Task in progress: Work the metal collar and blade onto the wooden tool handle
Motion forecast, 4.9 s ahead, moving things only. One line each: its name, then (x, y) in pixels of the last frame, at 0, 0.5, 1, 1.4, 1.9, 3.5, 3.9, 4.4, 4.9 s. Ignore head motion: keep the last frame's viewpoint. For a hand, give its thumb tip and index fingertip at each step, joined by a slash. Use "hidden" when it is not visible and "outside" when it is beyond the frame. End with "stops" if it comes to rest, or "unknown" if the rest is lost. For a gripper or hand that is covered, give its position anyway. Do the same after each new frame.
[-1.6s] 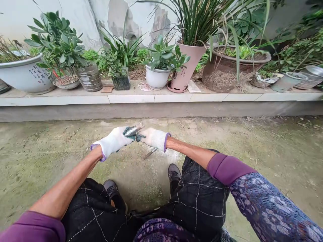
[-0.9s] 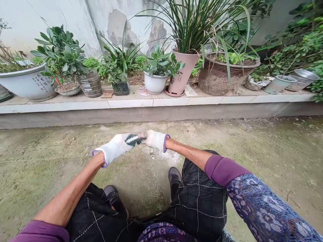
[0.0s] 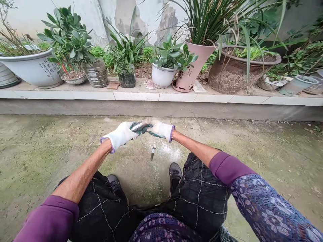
large wooden stick wound with white string: (133, 128) (130, 135) (129, 130) (138, 131) (129, 133) (131, 134) (134, 127) (136, 134) (134, 133)
small wooden stake tied with white string: (153, 153) (153, 148) (154, 150) (155, 144) (151, 148) (146, 157) (155, 160) (148, 161) (150, 157)
left hand: (141, 133)/(138, 134) (135, 135)/(136, 134) (134, 131)/(133, 132) (144, 133)/(142, 133) (134, 133)/(136, 133) (137, 134)/(138, 134) (139, 127)/(138, 126) (140, 133)/(141, 132) unknown
right hand: (145, 130)/(142, 132) (148, 129)/(148, 131) (144, 137)/(144, 139) (149, 126)/(147, 128) (149, 128)/(148, 130) (151, 125)/(150, 127) (145, 135)/(144, 138) (153, 125)/(150, 128) (144, 132)/(143, 136)

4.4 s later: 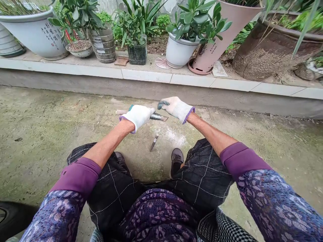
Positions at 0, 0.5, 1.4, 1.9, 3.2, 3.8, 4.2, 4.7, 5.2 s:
large wooden stick wound with white string: (143, 115) (142, 113) (138, 109) (142, 106) (160, 99) (158, 99) (162, 104) (164, 104) (169, 100)
small wooden stake tied with white string: (154, 143) (156, 139) (161, 146) (156, 142) (152, 138) (147, 143) (149, 145) (150, 144) (143, 147)
right hand: (162, 107)/(158, 109) (152, 114)/(151, 117) (153, 113)/(151, 115) (156, 108)/(153, 110) (159, 100)/(156, 105) (158, 104)/(157, 103) (160, 104)/(156, 110) (162, 104)/(157, 110) (166, 99)/(162, 102)

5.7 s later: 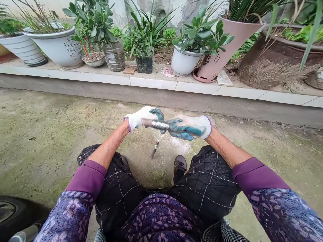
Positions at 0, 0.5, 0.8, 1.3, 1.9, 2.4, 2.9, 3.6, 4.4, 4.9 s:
large wooden stick wound with white string: (169, 127) (171, 115) (170, 114) (174, 130) (172, 114) (172, 130) (171, 104) (172, 119) (169, 113) (173, 126)
small wooden stake tied with white string: (154, 149) (141, 149) (153, 151) (142, 147) (147, 150) (148, 150) (152, 141) (150, 143) (149, 146) (146, 138)
left hand: (159, 115)/(158, 115) (160, 120)/(161, 119) (160, 119)/(163, 119) (157, 126)/(159, 127) (160, 121)/(164, 121) (158, 128)/(159, 128) (162, 112)/(163, 111) (160, 122)/(161, 122) (161, 119)/(162, 119) (157, 123)/(161, 125)
right hand: (169, 131)/(167, 134) (169, 120)/(169, 119) (167, 115)/(167, 116) (170, 134)/(174, 133) (169, 116)/(168, 117) (170, 134)/(172, 134) (167, 106)/(170, 108) (165, 126)/(169, 126) (166, 116)/(166, 116) (173, 130)/(173, 131)

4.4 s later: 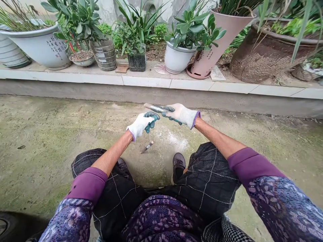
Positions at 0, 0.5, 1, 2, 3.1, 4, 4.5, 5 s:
large wooden stick wound with white string: (166, 112) (171, 125) (171, 120) (173, 109) (172, 120) (174, 109) (169, 110) (169, 113)
small wooden stake tied with white string: (147, 147) (144, 139) (149, 136) (151, 145) (151, 142) (161, 136) (157, 143) (154, 139)
left hand: (157, 118)/(159, 119) (154, 123)/(158, 124) (154, 121)/(154, 122) (159, 120)/(161, 120) (160, 124)/(160, 124) (162, 110)/(159, 107) (163, 109)/(159, 109) (161, 110)/(157, 110)
right hand: (163, 115)/(163, 115) (171, 130)/(171, 130) unknown

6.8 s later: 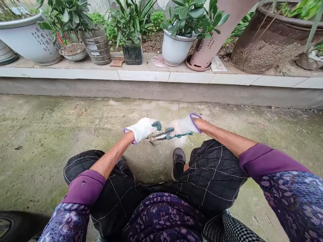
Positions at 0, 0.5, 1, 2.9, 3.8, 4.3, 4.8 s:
large wooden stick wound with white string: hidden (172, 107) (168, 134) (168, 118) (170, 115) (170, 113) (170, 132)
small wooden stake tied with white string: (151, 143) (152, 141) (144, 139) (150, 142) (145, 138) (150, 145) (149, 143)
left hand: (155, 129)/(158, 131) (160, 123)/(160, 123) (155, 128)/(157, 128) (159, 125)/(159, 125) (157, 126)/(158, 127) (158, 124)/(161, 124) (156, 128)/(158, 130)

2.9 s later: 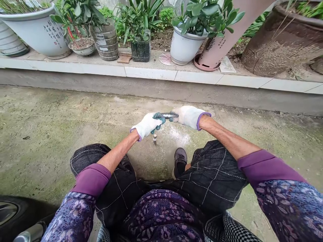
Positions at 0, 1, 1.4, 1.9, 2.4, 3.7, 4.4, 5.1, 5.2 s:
large wooden stick wound with white string: (174, 116) (175, 113) (176, 111) (175, 129) (174, 122) (173, 118) (174, 108) (179, 103) (181, 100)
small wooden stake tied with white string: (154, 139) (149, 134) (155, 141) (153, 140) (151, 138) (154, 137) (155, 125) (152, 129) (154, 132)
left hand: (164, 122)/(164, 122) (162, 123)/(163, 124) (164, 121)/(167, 122) (161, 126)/(163, 127) (160, 124)/(161, 124) (163, 123)/(164, 124) (164, 116)/(166, 117) (166, 116)/(164, 119) (166, 120)/(162, 122)

